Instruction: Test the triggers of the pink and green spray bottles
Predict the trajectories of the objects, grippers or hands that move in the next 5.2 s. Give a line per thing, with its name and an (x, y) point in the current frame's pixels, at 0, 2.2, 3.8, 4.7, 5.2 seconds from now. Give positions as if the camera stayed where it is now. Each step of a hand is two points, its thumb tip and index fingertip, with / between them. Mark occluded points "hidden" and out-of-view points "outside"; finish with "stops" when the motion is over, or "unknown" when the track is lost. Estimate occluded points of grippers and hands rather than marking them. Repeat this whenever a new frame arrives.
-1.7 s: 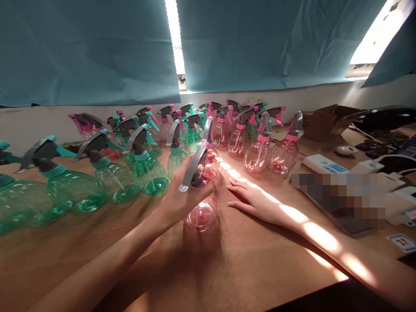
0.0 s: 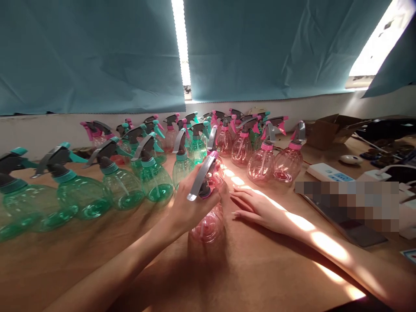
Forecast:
pink spray bottle with grey trigger head: (207, 211) (239, 166) stops
pink spray bottle with grey trigger head: (262, 161) (262, 161) (204, 209) stops
left hand: (217, 187)/(217, 168) (254, 194)/(254, 192) (207, 181)/(210, 175) (207, 186)/(209, 183) (211, 185)/(216, 174)
right hand: (234, 214)/(229, 196) (273, 158)/(274, 151) (210, 228)/(206, 191) (228, 222)/(221, 197) (228, 221)/(221, 196)

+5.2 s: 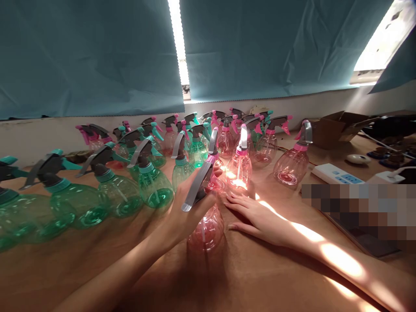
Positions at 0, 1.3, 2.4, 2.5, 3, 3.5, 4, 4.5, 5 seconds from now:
left hand: (213, 193)/(218, 181) (216, 197)/(218, 184) (211, 196)/(211, 191) (211, 196)/(212, 190) (213, 195)/(213, 190) (212, 194)/(213, 190) (212, 195)/(213, 189) (211, 196)/(213, 189) (210, 197)/(208, 195)

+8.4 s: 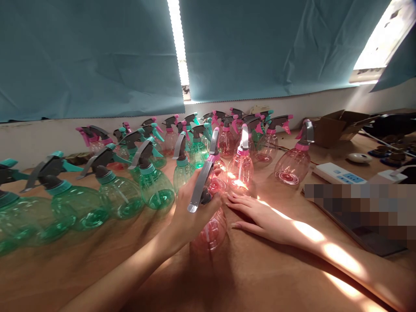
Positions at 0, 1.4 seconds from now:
left hand: (218, 193)/(219, 184) (217, 194)/(214, 192)

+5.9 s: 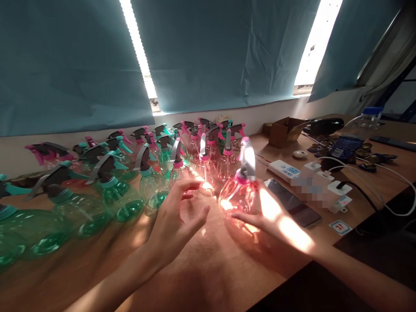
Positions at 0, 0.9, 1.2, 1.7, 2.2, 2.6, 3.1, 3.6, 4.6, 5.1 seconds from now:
pink spray bottle with grey trigger head: (240, 196) (166, 232) (160, 235) stops
left hand: (206, 204)/(203, 187) (169, 201)/(171, 190) (165, 206)/(172, 197) (164, 209)/(170, 207) (166, 208)/(166, 205) (166, 207)/(165, 204) (167, 206)/(165, 204) (167, 206)/(165, 205) (163, 210)/(166, 208) (165, 208)/(165, 207)
right hand: (232, 211)/(239, 179) (171, 259)/(173, 212) (195, 220)/(191, 201) (194, 223)/(188, 202) (193, 228)/(190, 207) stops

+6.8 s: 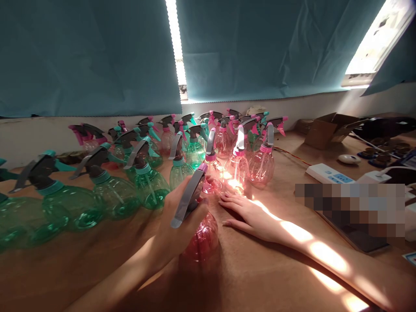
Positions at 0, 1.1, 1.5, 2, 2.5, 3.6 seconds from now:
left hand: (204, 200)/(200, 202) (203, 199)/(208, 194) (203, 197)/(209, 186) (205, 197)/(210, 185) (205, 198)/(209, 185) (204, 200)/(204, 203)

